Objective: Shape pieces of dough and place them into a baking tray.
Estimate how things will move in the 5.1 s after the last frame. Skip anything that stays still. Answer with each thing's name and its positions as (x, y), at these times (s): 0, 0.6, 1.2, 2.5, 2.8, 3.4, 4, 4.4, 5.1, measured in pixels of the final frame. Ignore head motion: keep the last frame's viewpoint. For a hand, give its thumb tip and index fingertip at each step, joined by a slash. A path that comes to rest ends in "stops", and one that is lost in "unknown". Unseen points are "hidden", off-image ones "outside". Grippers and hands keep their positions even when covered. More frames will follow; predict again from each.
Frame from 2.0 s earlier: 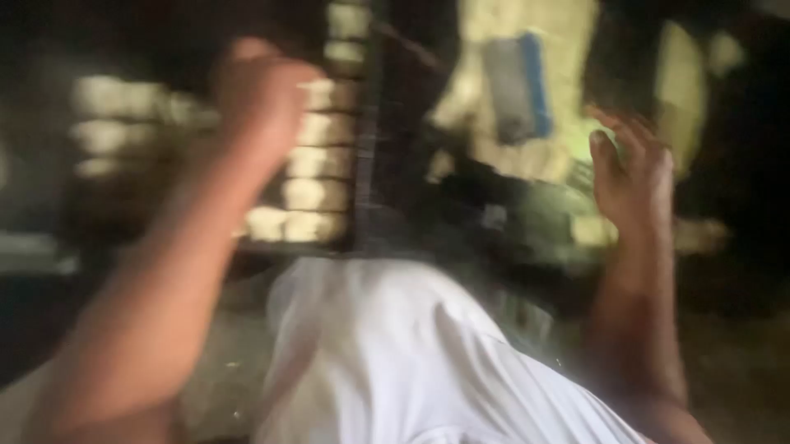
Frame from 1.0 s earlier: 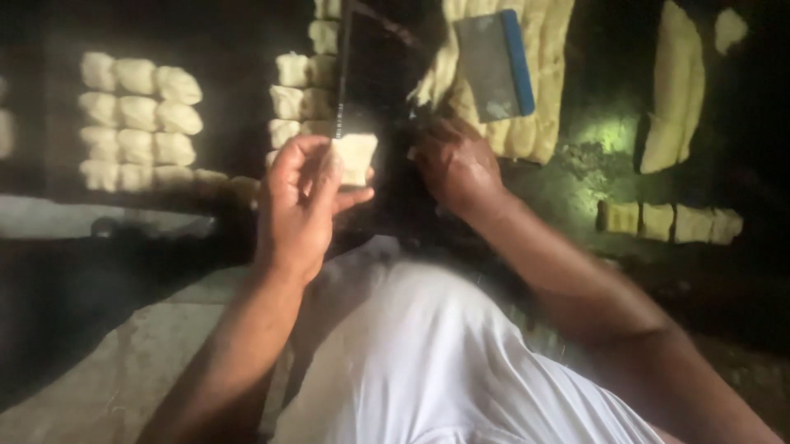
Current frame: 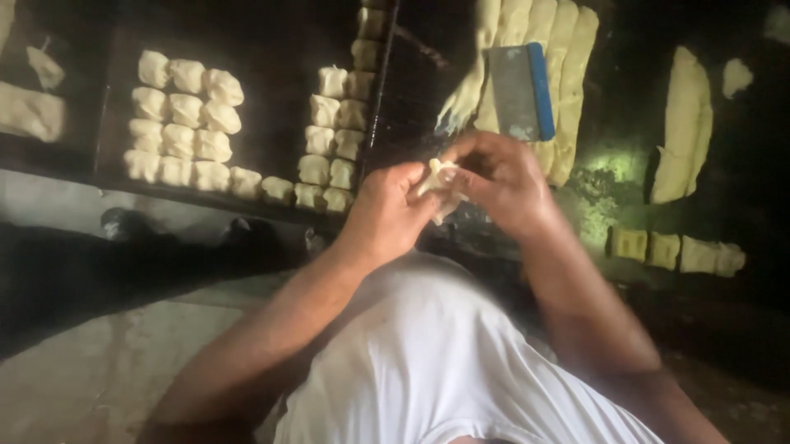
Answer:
small dough piece: (439, 183) (451, 182) (416, 168) (370, 62) (372, 58) (357, 58) stops
small dough piece: (628, 244) (628, 244) (628, 244) (628, 244) (628, 244) (574, 263) (404, 165) (461, 188) (487, 183)
left hand: (440, 192)/(446, 188) (460, 195)/(455, 182) (417, 183)/(425, 160) (371, 63)/(376, 48) (368, 55)/(376, 46) (506, 252)/(512, 209) (399, 169)/(403, 146) (473, 210)/(468, 193) (471, 209)/(456, 206)
right hand: (441, 184)/(441, 175) (476, 172)/(466, 149) (432, 204)/(437, 186) (515, 163)/(507, 154) (693, 213)/(684, 200) (572, 277)/(583, 255) (469, 194)/(467, 187) (464, 187)/(462, 169) (491, 189)/(486, 163)

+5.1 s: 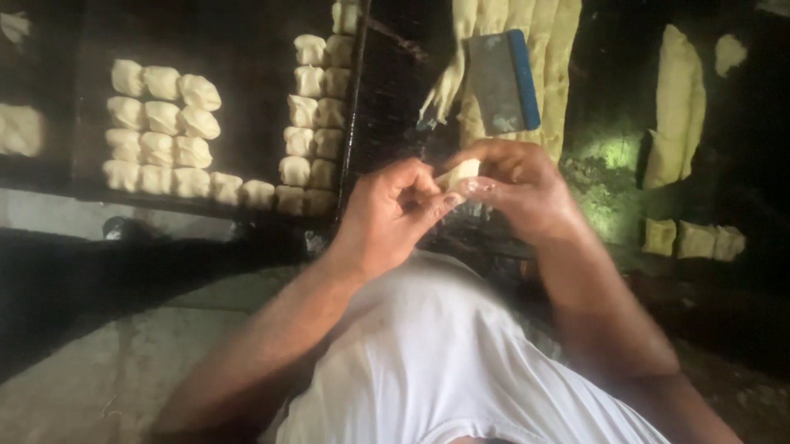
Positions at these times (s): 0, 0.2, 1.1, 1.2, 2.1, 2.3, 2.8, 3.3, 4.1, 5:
small dough piece: (458, 175) (456, 193) (336, 134) (306, 132) (361, 50) (346, 29) (337, 44) stops
small dough piece: (659, 237) (659, 237) (659, 237) (659, 237) (659, 237) (670, 256) (583, 257) (479, 217) (450, 205) (401, 176)
left hand: (448, 202)/(433, 200) (455, 206)/(441, 141) (332, 153)/(295, 91) (309, 136)/(269, 80) (337, 46)/(348, 43) (343, 35)/(356, 5) (515, 237)/(516, 197) (469, 204)/(479, 205) (445, 217)/(458, 187) (405, 182)/(414, 161)
right hand: (466, 180)/(460, 154) (457, 173)/(457, 156) (367, 121)/(364, 107) (348, 40)/(352, 40) (547, 240)/(541, 225) (679, 263)/(672, 236) (587, 264)/(597, 226) (466, 237)/(486, 207) (489, 215)/(466, 199) (461, 173)/(446, 161)

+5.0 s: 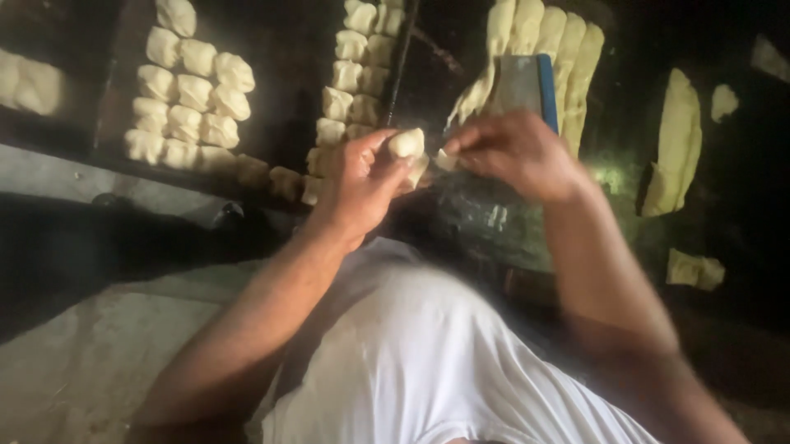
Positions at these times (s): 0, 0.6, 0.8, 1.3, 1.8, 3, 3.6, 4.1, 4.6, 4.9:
small dough piece: (409, 150) (403, 177) (350, 164) (275, 91) hidden hidden hidden hidden hidden hidden
small dough piece: (684, 269) (684, 269) (684, 269) (684, 269) (684, 269) (538, 255) (514, 228) (518, 252) (472, 207) (490, 201)
left hand: (411, 161)/(422, 142) (405, 172)/(408, 161) (361, 169)/(343, 110) (303, 109)/(307, 87) (396, 43)/(374, 8) (531, 257)/(540, 252) (529, 247)/(519, 228) (473, 225)/(463, 230) (456, 215)/(443, 209) (487, 225)/(481, 168)
right hand: (467, 161)/(454, 148) (426, 164)/(435, 169) (390, 164)/(374, 139) outside (479, 213)/(471, 195) (554, 256)/(566, 236) (528, 228)/(524, 207) (593, 288)/(578, 283) (508, 196)/(509, 162) (511, 190)/(511, 185)

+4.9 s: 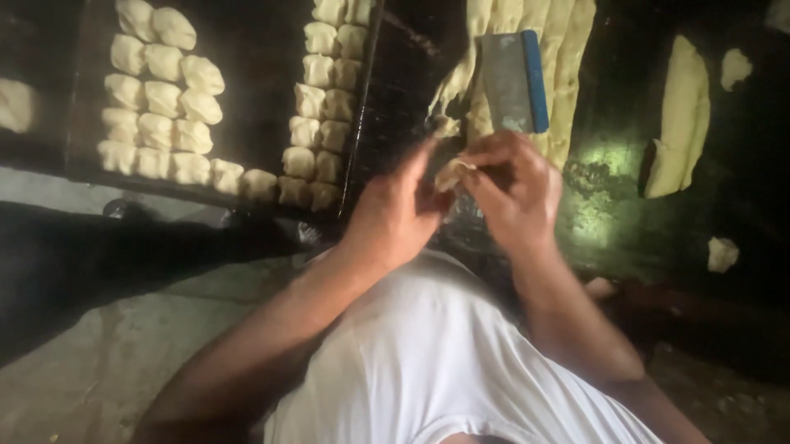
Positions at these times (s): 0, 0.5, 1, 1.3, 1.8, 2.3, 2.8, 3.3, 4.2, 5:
small dough piece: (451, 175) (440, 169) (407, 171) (397, 169) (320, 185) (311, 178) (301, 169) (290, 165) (273, 158) (273, 158)
small dough piece: (722, 254) (722, 254) (722, 254) (722, 254) (722, 254) (722, 254) (722, 254) (747, 281) (497, 193) (453, 202)
left hand: (448, 198)/(439, 141) (445, 174)/(443, 154) (404, 170)/(411, 152) (395, 174)/(400, 154) (277, 193)/(268, 146) (283, 174)/(291, 170) (301, 166)/(307, 155) (353, 122)/(348, 94) (467, 198)/(483, 190) (453, 220)/(455, 205)
right hand: (471, 163)/(470, 158) (465, 204)/(473, 212) (440, 211)/(445, 156) (424, 220)/(419, 208) (342, 179)/(349, 170) (376, 141)/(367, 139) (508, 223)/(502, 214) (754, 290)/(754, 268) (474, 230)/(492, 198) (464, 201)/(471, 191)

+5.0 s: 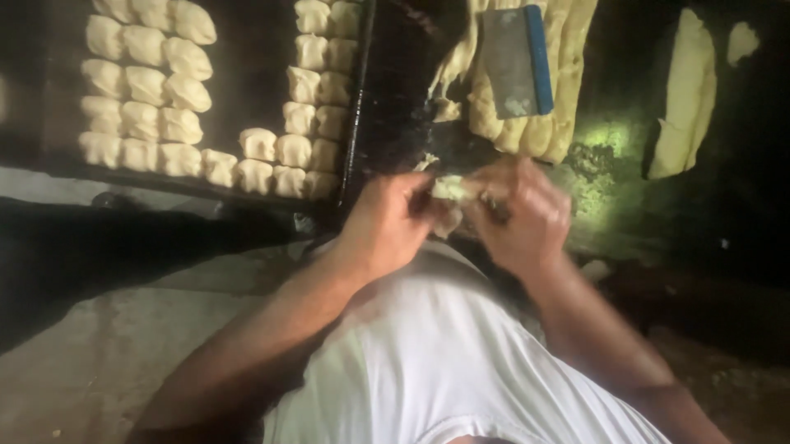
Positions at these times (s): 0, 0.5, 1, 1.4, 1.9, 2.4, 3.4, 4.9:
small dough piece: (451, 194) (401, 157) (457, 142) (463, 147) (443, 160) (298, 195) (166, 156) (273, 175)
long dough strip: (570, 74) (570, 74) (570, 74) (570, 74) (570, 74) (570, 74) (570, 74) (598, 315)
left hand: (450, 211)/(452, 194) (413, 168)/(411, 141) (468, 149)/(466, 130) (464, 152)/(464, 134) (440, 164)/(450, 150) (304, 197)/(242, 135) (190, 193)/(167, 174) (527, 220)/(565, 210)
right hand: (461, 190)/(469, 179) (460, 133)/(455, 96) (457, 182)/(458, 160) (509, 204)/(504, 185) (467, 192)/(466, 175) (316, 195)/(310, 177) (376, 126)/(364, 116) (741, 348)/(776, 324)

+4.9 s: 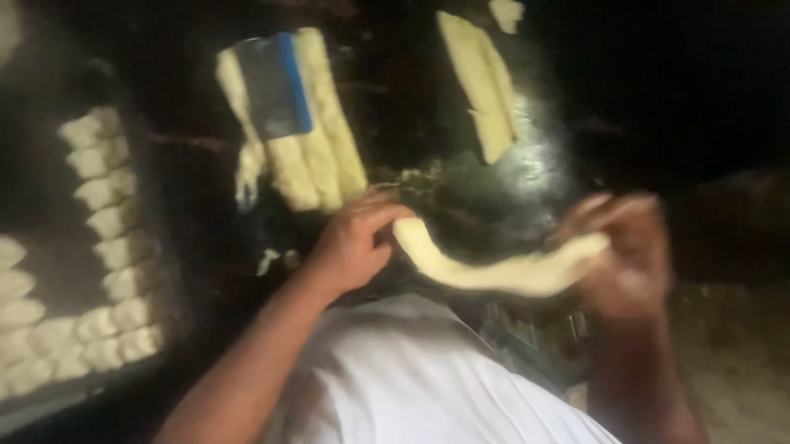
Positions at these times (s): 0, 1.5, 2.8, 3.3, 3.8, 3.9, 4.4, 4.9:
dough scraper with blue handle: (274, 85) (274, 85) (274, 85) (319, 89) (398, 211) (406, 239) (499, 191) (597, 155)
long dough strip: (500, 274) (521, 180) (487, 198) stops
left hand: (388, 234)/(409, 209) (454, 212)/(446, 202) (379, 264)/(374, 248) (310, 299)/(299, 289) (355, 289)/(342, 278) (365, 273)/(353, 268) (373, 253)/(362, 252) (384, 239)/(374, 237)
right hand: (587, 254)/(598, 217) (502, 212)/(501, 184) (406, 308)/(398, 267) (338, 97)/(354, 51) (429, 192)/(436, 154) (434, 221)/(438, 192) (513, 182)/(519, 163) (591, 146)/(602, 136)

